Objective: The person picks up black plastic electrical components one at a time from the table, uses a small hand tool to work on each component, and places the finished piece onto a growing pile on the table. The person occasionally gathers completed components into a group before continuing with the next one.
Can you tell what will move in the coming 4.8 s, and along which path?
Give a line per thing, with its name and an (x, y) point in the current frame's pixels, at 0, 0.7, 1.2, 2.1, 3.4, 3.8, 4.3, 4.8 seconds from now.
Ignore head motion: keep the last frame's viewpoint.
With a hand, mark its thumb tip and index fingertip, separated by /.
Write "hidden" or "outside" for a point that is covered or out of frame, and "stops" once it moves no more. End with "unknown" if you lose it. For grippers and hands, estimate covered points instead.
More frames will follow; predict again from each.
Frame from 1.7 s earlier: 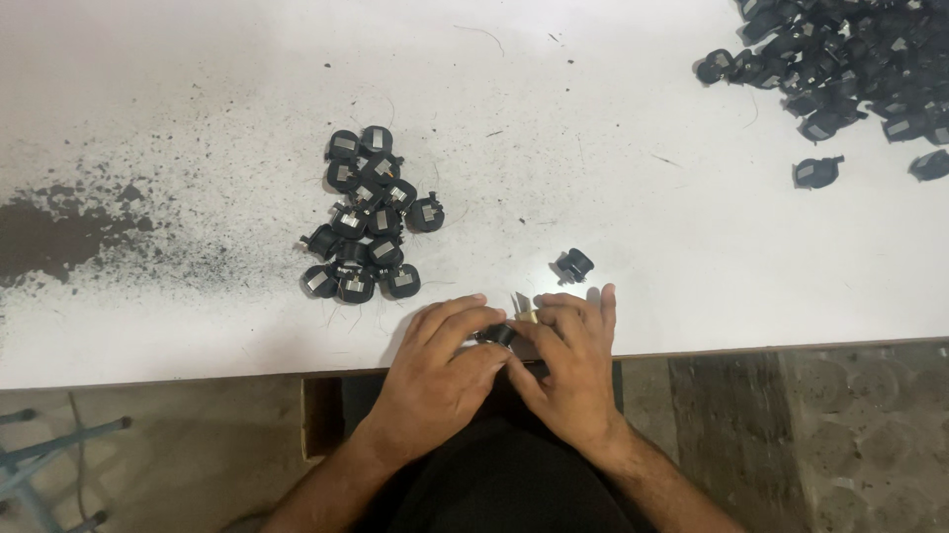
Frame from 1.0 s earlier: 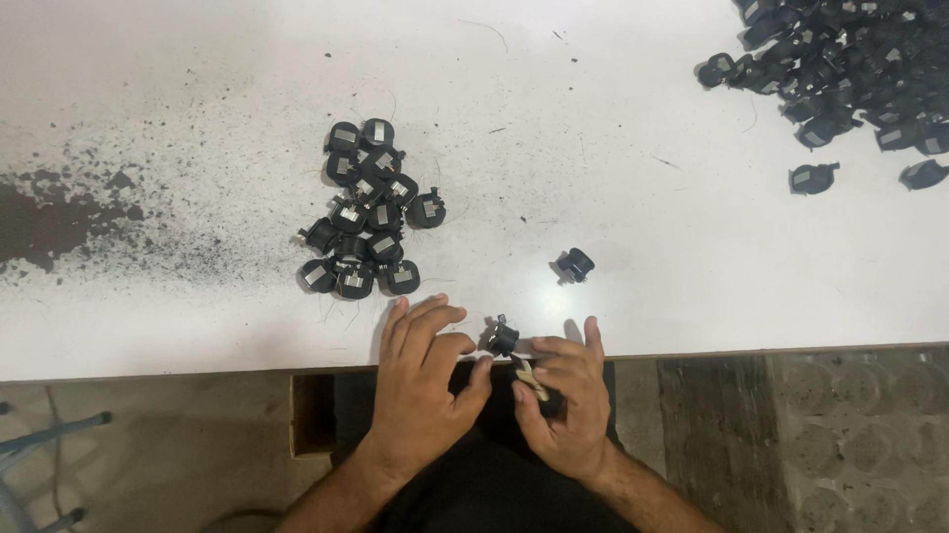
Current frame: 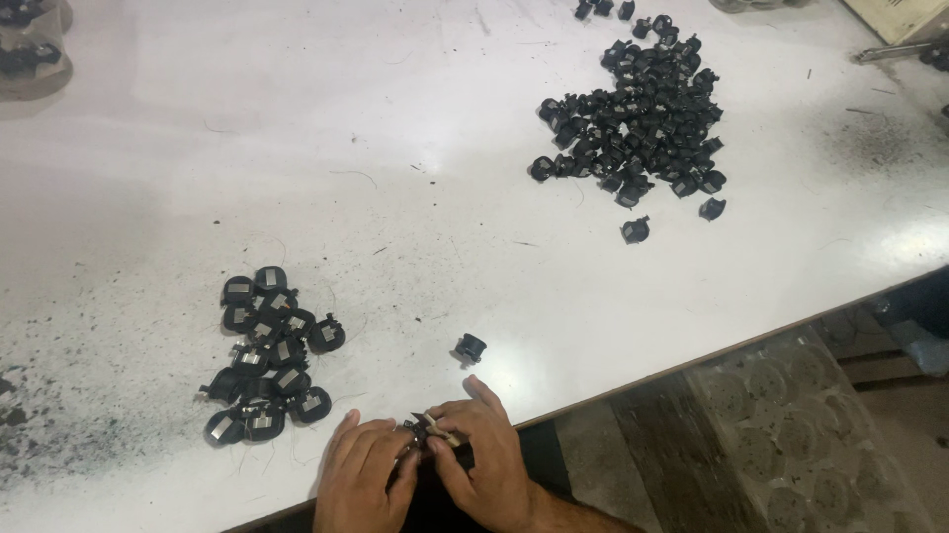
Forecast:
small blade tool with cream and black handle: (440, 432) (458, 432) (516, 444) (455, 464) (438, 452) (465, 399) (445, 406) (449, 410)
black plastic coil component: (310, 404) (310, 404) (310, 404) (310, 404) (310, 404) (320, 384) stops
left hand: (411, 455)/(403, 435) (407, 453)/(395, 437) (411, 449)/(404, 434) (412, 453)/(409, 445) (414, 461)/(414, 446) (412, 428)/(396, 419) (415, 450)/(409, 434) (417, 462)/(413, 452)
right hand: (436, 441)/(441, 424) (450, 435)/(463, 418) (507, 450)/(532, 433) (442, 464)/(443, 452) (440, 466)/(437, 460) (447, 466)/(457, 419) (435, 458)/(438, 422) (436, 460)/(440, 426)

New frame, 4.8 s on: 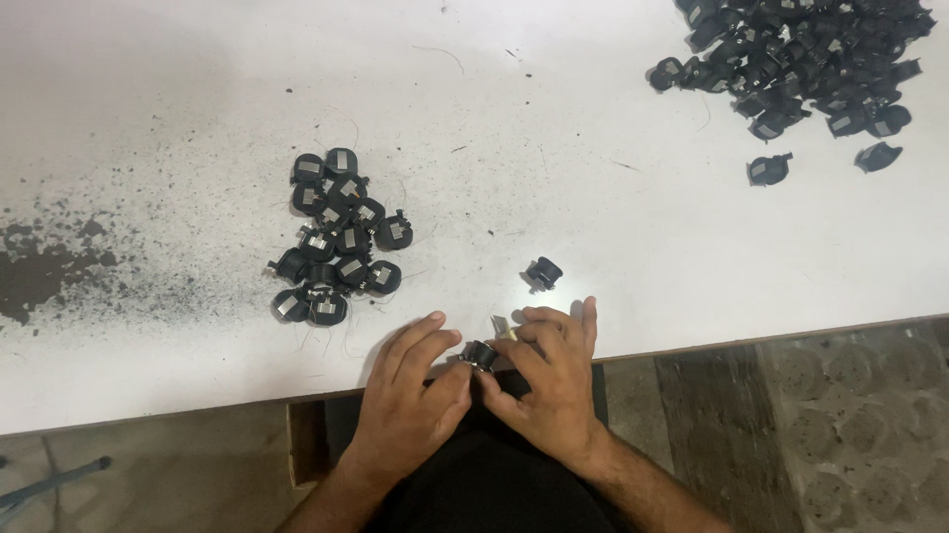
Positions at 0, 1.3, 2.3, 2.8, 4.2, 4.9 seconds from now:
small blade tool with cream and black handle: (506, 332) (507, 398) (509, 318) (486, 312) (498, 335) (508, 334)
black plastic coil component: (479, 355) (487, 361) (577, 205) stops
black plastic coil component: (383, 277) (383, 277) (426, 287) (451, 340) (471, 352) (464, 347)
left hand: (467, 377)/(465, 366) (468, 381)/(463, 378) (433, 308)/(409, 290) (464, 353)/(437, 330) (461, 372)/(457, 356) (460, 378)/(447, 360)
right hand: (484, 378)/(494, 346) (502, 397)/(506, 393) (515, 345)/(499, 328) (471, 363)/(479, 332) (473, 378)/(492, 355) (487, 375)/(496, 357)

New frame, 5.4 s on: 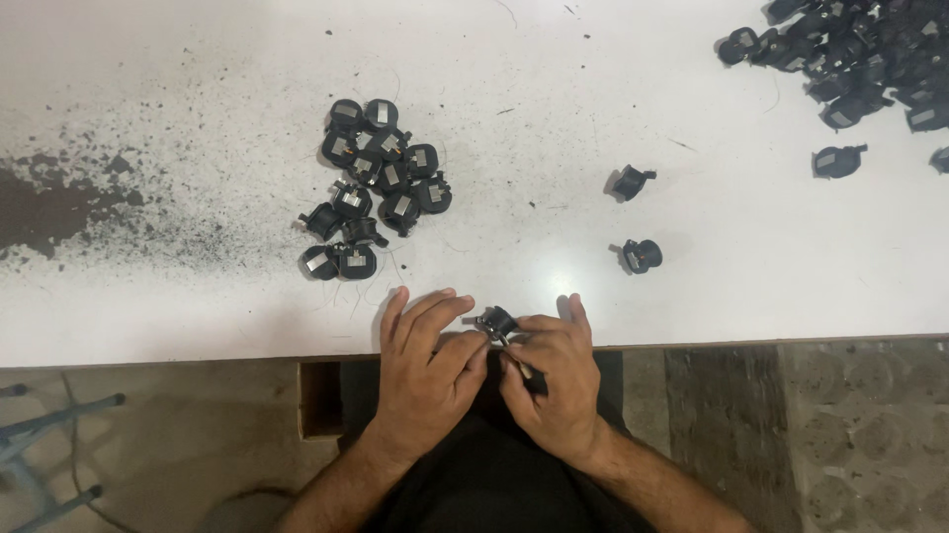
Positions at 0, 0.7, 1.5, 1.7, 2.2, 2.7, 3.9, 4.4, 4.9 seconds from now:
small blade tool with cream and black handle: (520, 366) (522, 370) (521, 363) (524, 364) (523, 364) (522, 364) (522, 362) (520, 366) (502, 356)
left hand: (483, 348)/(480, 339) (478, 336)/(475, 334) (484, 342)/(471, 328) (478, 323)/(474, 327) (486, 342)/(483, 332) (476, 329)/(479, 327) stops

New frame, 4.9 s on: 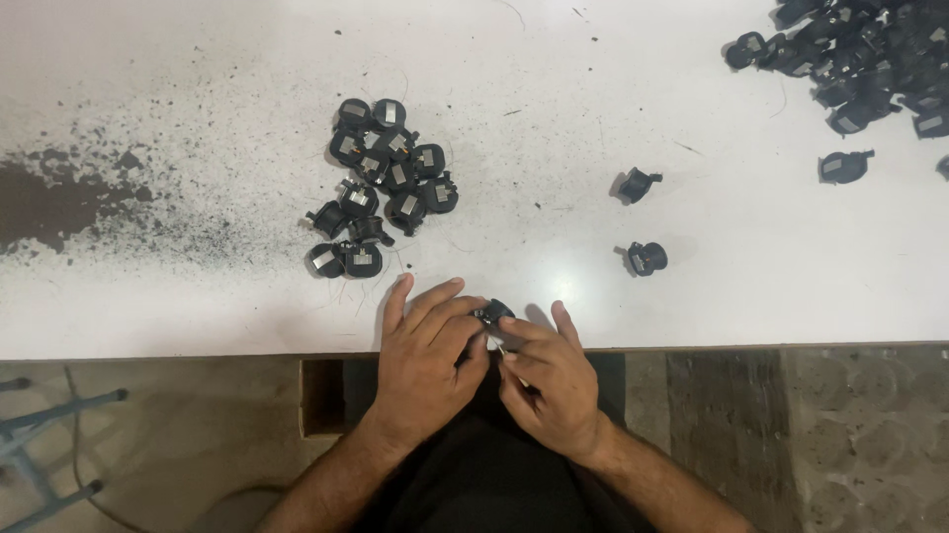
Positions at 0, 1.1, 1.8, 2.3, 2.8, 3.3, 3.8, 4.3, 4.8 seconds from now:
small blade tool with cream and black handle: (506, 357) (514, 340) (518, 298) (518, 305) (522, 368) (521, 337) (556, 302) (504, 299) (514, 304)
black plastic coil component: (497, 315) (492, 315) (495, 326) (499, 331) (502, 334) (512, 320) (621, 227) stops
black plastic coil component: (362, 261) (362, 261) (362, 261) (362, 261) (362, 261) (362, 261) (368, 258) (472, 324) (481, 323)
black plastic coil component: (365, 230) (365, 230) (365, 230) (365, 230) (365, 230) (365, 230) (384, 226) (416, 269) (416, 269)
left hand: (480, 336)/(481, 328) (473, 335)/(472, 324) (470, 341)/(470, 329) (482, 338)/(477, 329) (479, 350)/(472, 346) (495, 352)/(489, 343) (399, 268)/(363, 240) (486, 336)/(462, 312) (468, 344)/(461, 338)
right hand: (505, 368)/(510, 366) (518, 352)/(509, 344) (499, 348)/(509, 315) (498, 357)/(508, 323) (511, 373)/(523, 362) (520, 348)/(528, 342) (557, 323)/(553, 318) (489, 355)/(493, 313) (490, 346)/(506, 322)

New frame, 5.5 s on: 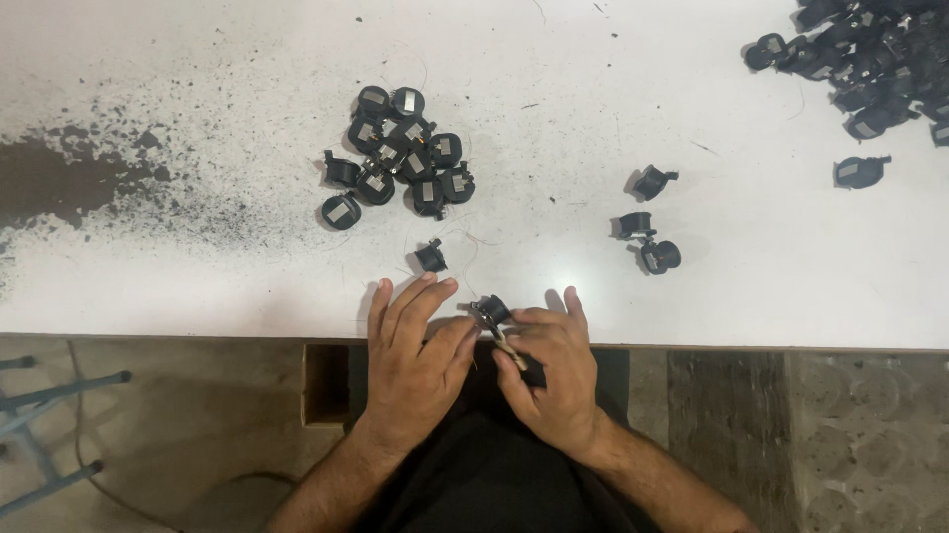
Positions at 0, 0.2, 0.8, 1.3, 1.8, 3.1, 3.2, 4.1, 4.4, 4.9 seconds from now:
small blade tool with cream and black handle: (510, 351) (517, 353) (517, 358) (496, 341) (513, 332) (521, 292) stops
left hand: (475, 334)/(470, 320) (477, 334)/(473, 325) (483, 330)/(477, 324) (475, 332)/(472, 323) (461, 327)/(455, 306) (473, 336)/(468, 327) (467, 340)/(461, 329) (471, 322)/(468, 311) stops
right hand: (502, 356)/(514, 342) (502, 351)/(512, 338) (499, 350)/(510, 344) (498, 352)/(505, 356) (515, 342)/(507, 336) (502, 345)/(511, 311) stops

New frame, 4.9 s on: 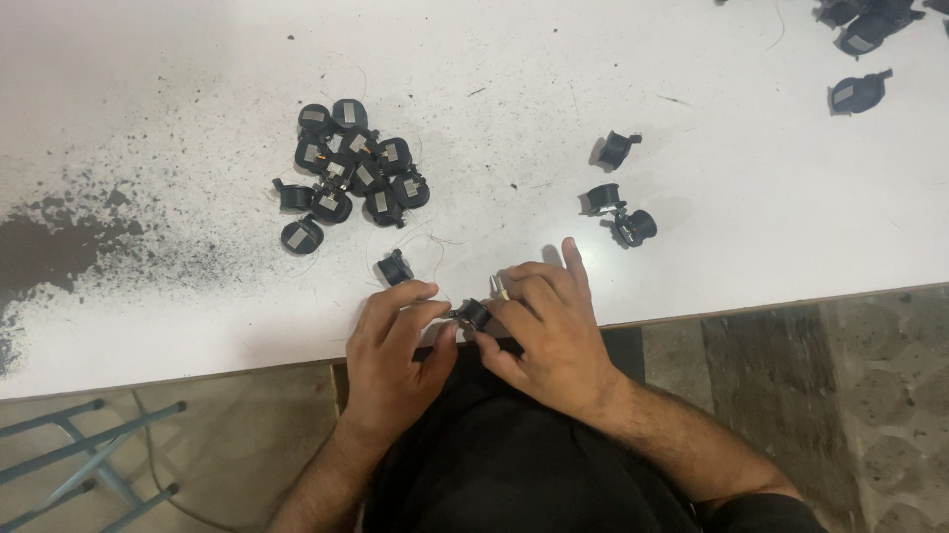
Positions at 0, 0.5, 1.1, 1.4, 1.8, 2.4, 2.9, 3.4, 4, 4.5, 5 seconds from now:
small blade tool with cream and black handle: (498, 287) (497, 290) (492, 284) (505, 282) (506, 280) (548, 278) (535, 361) (533, 366) (521, 365) (512, 359) (511, 367)
black plastic coil component: (473, 314) (473, 316) (477, 316) (483, 313) (487, 312) (487, 308) (495, 326) stops
left hand: (447, 325)/(438, 309) (454, 319)/(447, 316) (456, 322)/(448, 314) (444, 328)/(433, 322) (473, 328)/(468, 312) (491, 336)/(483, 299) (493, 352)/(488, 309) (491, 351)/(490, 310) (483, 347)/(487, 308) stops
right hand: (482, 342)/(491, 309) (478, 346)/(493, 313) (491, 345)/(498, 319) (500, 338)/(498, 305) (504, 335)/(502, 302) (539, 311)/(543, 293) (526, 370)/(536, 349) (519, 370)/(528, 359) (518, 375)/(529, 366) (515, 376)/(516, 373) (513, 379)/(525, 375)

